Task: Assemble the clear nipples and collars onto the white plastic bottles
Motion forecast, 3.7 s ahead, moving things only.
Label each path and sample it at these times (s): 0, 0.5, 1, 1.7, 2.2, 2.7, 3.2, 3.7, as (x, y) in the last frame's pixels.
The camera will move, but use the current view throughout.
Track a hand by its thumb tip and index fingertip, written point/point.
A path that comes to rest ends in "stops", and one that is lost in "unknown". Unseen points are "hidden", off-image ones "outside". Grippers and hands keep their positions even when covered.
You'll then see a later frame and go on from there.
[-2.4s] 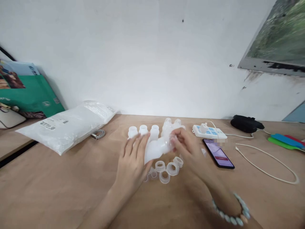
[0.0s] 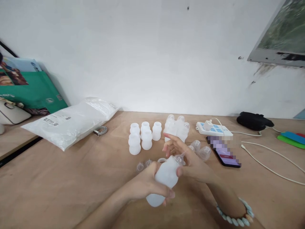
white plastic bottle: (163, 183) (163, 172) (163, 191) (160, 138) (159, 136) stops
clear screw collar: (174, 163) (174, 158) (193, 153) (185, 137) (184, 138) (175, 145) (164, 153) (167, 159)
clear nipple: (180, 158) (177, 153) (199, 151) (192, 135) (191, 137) (181, 144) (170, 154) (166, 160)
left hand: (174, 197)/(170, 172) (174, 186)/(171, 175) (173, 188)/(183, 178) (162, 140)/(160, 129) (157, 137)/(161, 126) (171, 146)/(172, 149) (167, 152)/(166, 159) (170, 159)/(170, 163)
right hand: (177, 175)/(165, 134) (172, 175)/(164, 145) (198, 164)/(190, 146) (188, 139)/(185, 129) (186, 141)/(183, 132) (175, 150)/(175, 136) (164, 159)/(167, 159) (165, 168)/(162, 154)

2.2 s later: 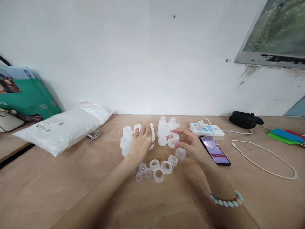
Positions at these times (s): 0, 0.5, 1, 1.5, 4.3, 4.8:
white plastic bottle: (163, 136) (163, 136) (163, 136) (163, 136) (160, 136) (153, 164)
clear dome cap: (162, 125) (162, 125) (162, 125) (162, 125) (169, 125) (161, 155)
clear screw collar: (173, 139) (164, 146) (154, 155) (157, 160) (161, 161) (161, 161)
clear nipple: (176, 138) (168, 146) (158, 155) (153, 161) (138, 153) (139, 156)
left hand: (150, 139)/(154, 129) (160, 147)/(162, 151) (156, 153)/(156, 160) (158, 160)/(159, 164) (131, 158)/(138, 157) (151, 169)/(153, 162)
right hand: (174, 142)/(172, 133) (163, 152)/(164, 138) (153, 161)/(156, 160) (153, 170)/(151, 156) (169, 126)/(168, 121) (151, 158)/(157, 154)

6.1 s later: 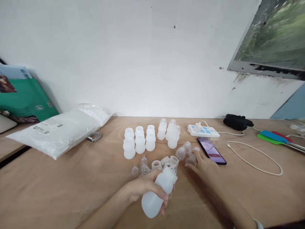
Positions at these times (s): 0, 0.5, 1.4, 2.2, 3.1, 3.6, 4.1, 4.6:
white plastic bottle: (157, 194) (157, 187) (157, 175) (154, 175) (166, 129) (161, 135) stops
clear screw collar: (170, 172) (169, 167) (163, 156) (181, 135) (187, 132) (186, 132) (183, 133) (173, 138)
clear nipple: (173, 166) (173, 163) (166, 151) (183, 133) (187, 130) (186, 130) (183, 132) (174, 137)
right hand: (188, 159)/(193, 155) (163, 166)/(168, 165) (162, 159)/(155, 144) (178, 135)/(176, 135) (183, 131)/(181, 132) (182, 131)/(180, 133) (178, 133)/(176, 134) (169, 144)/(173, 133)

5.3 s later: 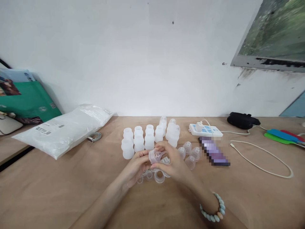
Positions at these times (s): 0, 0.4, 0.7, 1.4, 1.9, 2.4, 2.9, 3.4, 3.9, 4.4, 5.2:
white plastic bottle: (173, 137) (173, 137) (173, 137) (173, 137) (173, 137) (173, 137) (171, 140) (169, 142) (155, 160) (148, 184) (144, 162)
clear dome cap: (176, 129) (176, 129) (176, 129) (176, 129) (176, 129) (176, 129) (176, 130) (178, 133) (165, 152) (167, 154) (181, 142)
clear screw collar: (155, 156) (163, 149) (187, 131) (177, 159) (180, 170) (182, 173) stops
clear screw collar: hidden hidden hidden hidden hidden hidden hidden hidden hidden (163, 163) (143, 145)
clear nipple: (158, 155) (157, 157) (154, 154) (147, 152) (136, 159) (137, 163) hidden hidden hidden hidden hidden
left hand: (159, 156)/(160, 157) (157, 158)/(154, 162) (152, 152)/(149, 156) (145, 150)/(146, 154) (131, 160)/(135, 163) (129, 162)/(134, 167) (154, 162)/(159, 154) (171, 178)/(171, 163) (159, 164)/(157, 155) (158, 199)/(163, 190) (152, 156)/(154, 152)
right hand: (150, 165)/(153, 152) (163, 154)/(160, 144) (183, 134)/(186, 125) (179, 164)/(174, 157) (181, 174)/(178, 167) (180, 152)/(180, 151) (174, 132)/(172, 127) (174, 134)/(175, 127) (158, 149)/(167, 150) (168, 144)/(172, 146) (180, 144)/(177, 139)

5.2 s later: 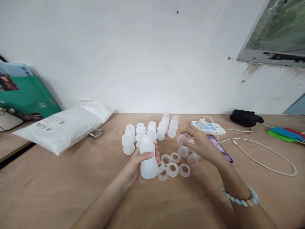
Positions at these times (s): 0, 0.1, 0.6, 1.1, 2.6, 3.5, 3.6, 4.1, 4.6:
white plastic bottle: (148, 160) (148, 159) (152, 165) (156, 187) (157, 178) (163, 141) (163, 139) stops
clear screw collar: (146, 142) (145, 141) (153, 145) (168, 160) (189, 139) (190, 135) (189, 136) (185, 138) (173, 147)
clear nipple: (145, 135) (144, 135) (153, 139) (172, 154) (192, 137) (192, 133) (191, 134) (187, 137) (177, 146)
left hand: (156, 153)/(157, 149) (155, 151)/(156, 147) (165, 163)/(162, 155) (168, 192)/(172, 181) (167, 176)/(171, 170) (166, 138)/(166, 137) (165, 137)/(166, 136) (164, 135)/(165, 129) (175, 144)/(172, 154)
right hand: (183, 141)/(180, 136) (187, 143)/(184, 138) (184, 144)/(183, 141) (160, 161)/(161, 158) (189, 144)/(187, 135) (188, 135)/(187, 131) (187, 135)/(187, 131) (183, 139)/(182, 135) (173, 151)/(178, 148)

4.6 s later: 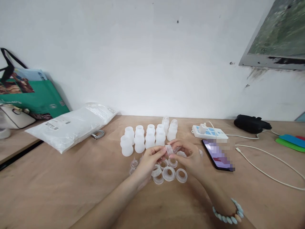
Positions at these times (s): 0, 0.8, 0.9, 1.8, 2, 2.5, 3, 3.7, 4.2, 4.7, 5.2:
white plastic bottle: (172, 132) (172, 132) (172, 132) (172, 132) (172, 132) (173, 132) (155, 154) (152, 167) (149, 160) (149, 160) (153, 163)
clear dome cap: (174, 123) (174, 123) (174, 123) (174, 123) (174, 123) (177, 125) (163, 152) (163, 161) (187, 138) (203, 164) hidden
clear screw collar: (169, 150) (174, 149) (185, 140) (177, 165) (176, 167) (176, 167) (176, 167) (176, 167) (176, 167) (176, 167) hidden
clear nipple: (173, 149) (164, 156) (158, 154) (149, 161) (149, 161) hidden hidden hidden hidden hidden hidden
left hand: (170, 148)/(168, 158) (162, 158)/(160, 162) (157, 154)/(154, 158) (142, 156)/(145, 161) (143, 155)/(147, 158) (150, 163)/(155, 167) (150, 157)/(153, 142) (152, 167)/(152, 167) (146, 162)/(147, 158) (146, 163)/(147, 158) (150, 165)/(152, 154)
right hand: (168, 155)/(173, 152) (179, 151)/(176, 136) (188, 141)/(185, 130) (177, 164)/(170, 159) (176, 139)/(173, 136) (176, 127)/(175, 121) (156, 152)/(162, 147) (157, 156)/(160, 163) (183, 136)/(187, 134) (207, 166)/(207, 162) (168, 162)/(170, 156)

